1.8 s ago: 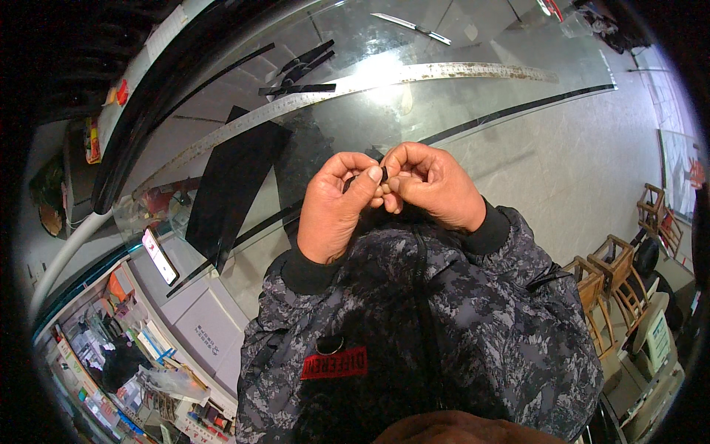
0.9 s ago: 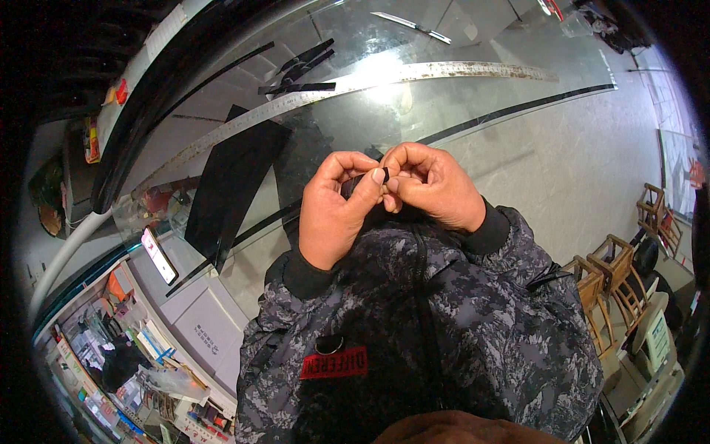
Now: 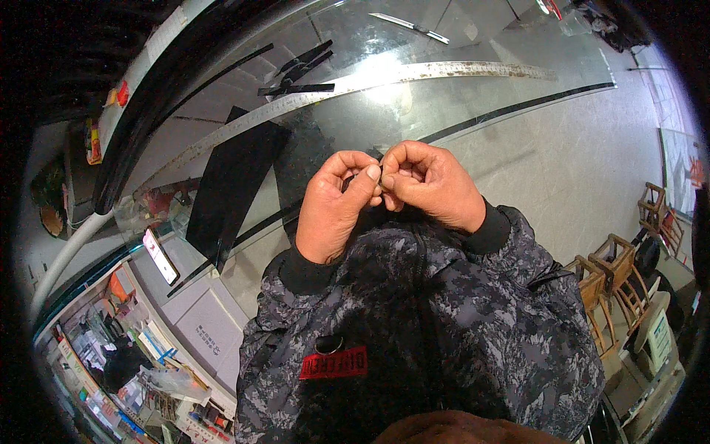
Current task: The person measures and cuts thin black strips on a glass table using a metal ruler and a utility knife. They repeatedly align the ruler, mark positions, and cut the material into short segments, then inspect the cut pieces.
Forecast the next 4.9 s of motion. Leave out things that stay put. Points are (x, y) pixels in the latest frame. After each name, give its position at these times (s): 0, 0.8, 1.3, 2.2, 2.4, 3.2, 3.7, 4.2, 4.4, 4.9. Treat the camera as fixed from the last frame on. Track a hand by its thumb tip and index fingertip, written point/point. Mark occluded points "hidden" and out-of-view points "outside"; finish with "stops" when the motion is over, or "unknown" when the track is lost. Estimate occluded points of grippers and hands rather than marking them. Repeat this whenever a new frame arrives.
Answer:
short black film strip: (380, 178) (388, 179) (360, 223) (356, 226) (377, 184) (376, 201) (372, 209) (375, 205) (373, 196) (378, 197)
left hand: (375, 169)/(376, 166) (381, 174)/(383, 171) (366, 173)/(376, 172) (363, 175)/(380, 171) (369, 179)/(381, 174) (373, 181)/(375, 176) (373, 184)/(373, 174) (372, 185)/(371, 170) (366, 178)/(370, 170) (365, 177)/(373, 175)

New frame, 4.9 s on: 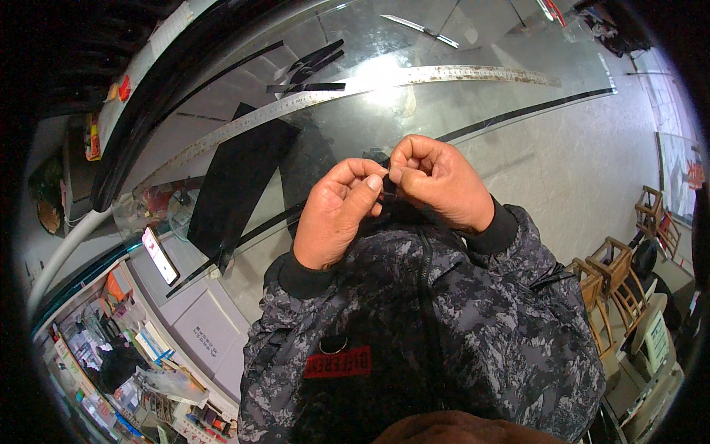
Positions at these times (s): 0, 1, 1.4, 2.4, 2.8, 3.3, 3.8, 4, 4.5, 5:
short black film strip: (389, 198) (395, 202) (395, 203) (398, 213) (397, 213) (397, 214) (398, 215) (393, 217) (389, 194) (385, 173)

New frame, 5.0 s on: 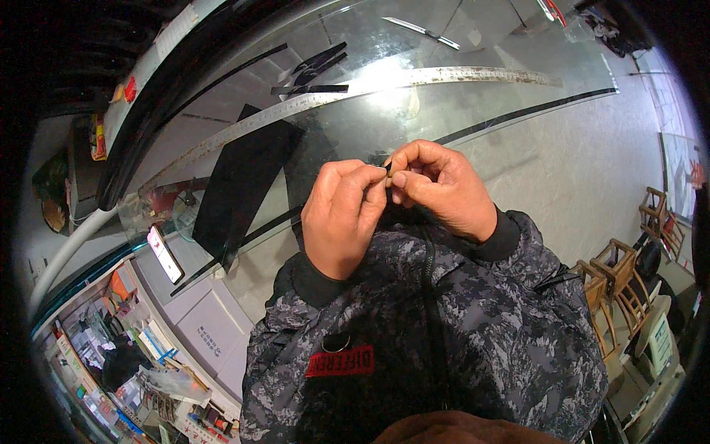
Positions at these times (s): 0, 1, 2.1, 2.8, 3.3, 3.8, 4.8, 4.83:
short black film strip: (387, 173) (390, 168) (390, 169) (389, 176) (389, 184) stops
left hand: (377, 185)/(376, 171) (382, 185)/(385, 168) (382, 187)/(386, 169) (387, 186)/(382, 173) (384, 184)/(378, 185) (380, 183)/(379, 189) (386, 188)/(380, 195) (386, 188)/(380, 195)
right hand: (396, 179)/(393, 174) (401, 178)/(390, 170) (401, 177)/(390, 172) (400, 182)/(393, 179) (398, 188)/(388, 184) (398, 188)/(390, 188) (398, 189)/(396, 193) (398, 189)/(396, 193)

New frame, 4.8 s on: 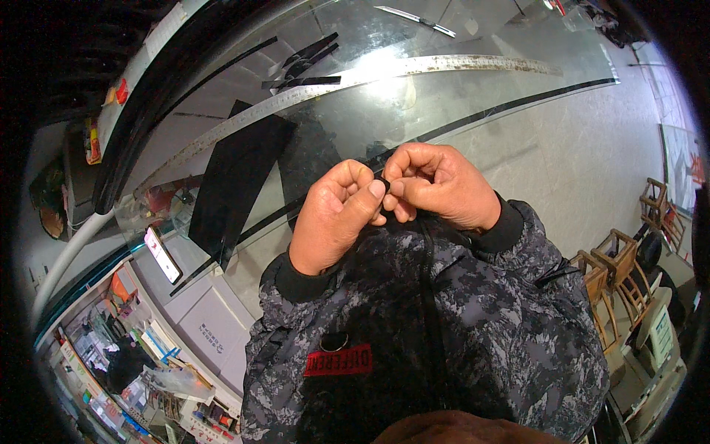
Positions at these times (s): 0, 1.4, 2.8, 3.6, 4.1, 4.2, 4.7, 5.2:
short black film strip: (385, 185) (387, 187) (392, 175) (386, 177) (292, 134) (256, 134) (307, 115) (400, 177)
left hand: (381, 184)/(376, 191) (386, 188)/(376, 193) (391, 190)/(378, 179) (376, 180)/(373, 174) (239, 148)/(249, 140) (232, 145)/(242, 137) (299, 140)/(302, 133) (386, 170)/(389, 171)
right hand: (394, 184)/(393, 189) (395, 183)/(391, 188) (405, 180)/(403, 179) (402, 177)/(402, 177) (479, 51)/(477, 54) (483, 34)/(480, 39) (432, 84)/(423, 87) (419, 191)/(411, 178)

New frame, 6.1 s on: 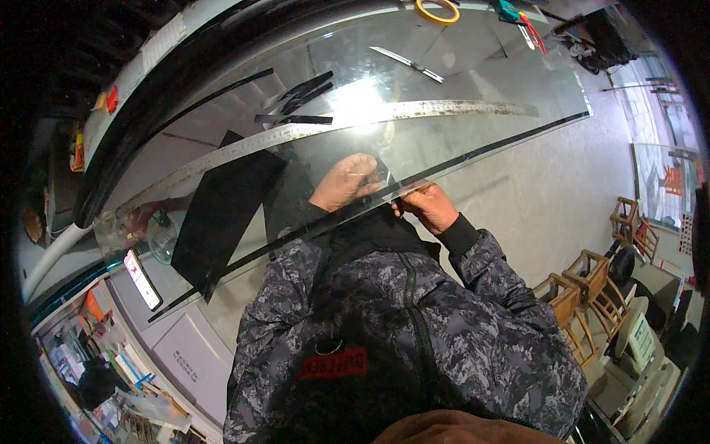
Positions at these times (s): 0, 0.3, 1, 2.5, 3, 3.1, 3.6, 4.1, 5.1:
short black film strip: (389, 181) (382, 167) (379, 165) (374, 172) (375, 171) (373, 169) (371, 167) stops
left hand: (374, 163)/(377, 166) (362, 147)/(368, 155) (359, 138)/(366, 146) (353, 146)/(360, 153) (354, 147)/(364, 150) (352, 144)/(362, 149) (349, 140)/(360, 149) (349, 141)/(361, 149) (346, 155)/(353, 141)
right hand: (403, 193)/(399, 197) (399, 185)/(392, 187) (388, 193)/(380, 190) (387, 200)/(383, 203) (386, 201)/(382, 202) (384, 199)/(380, 198) (384, 200)/(376, 197) stops

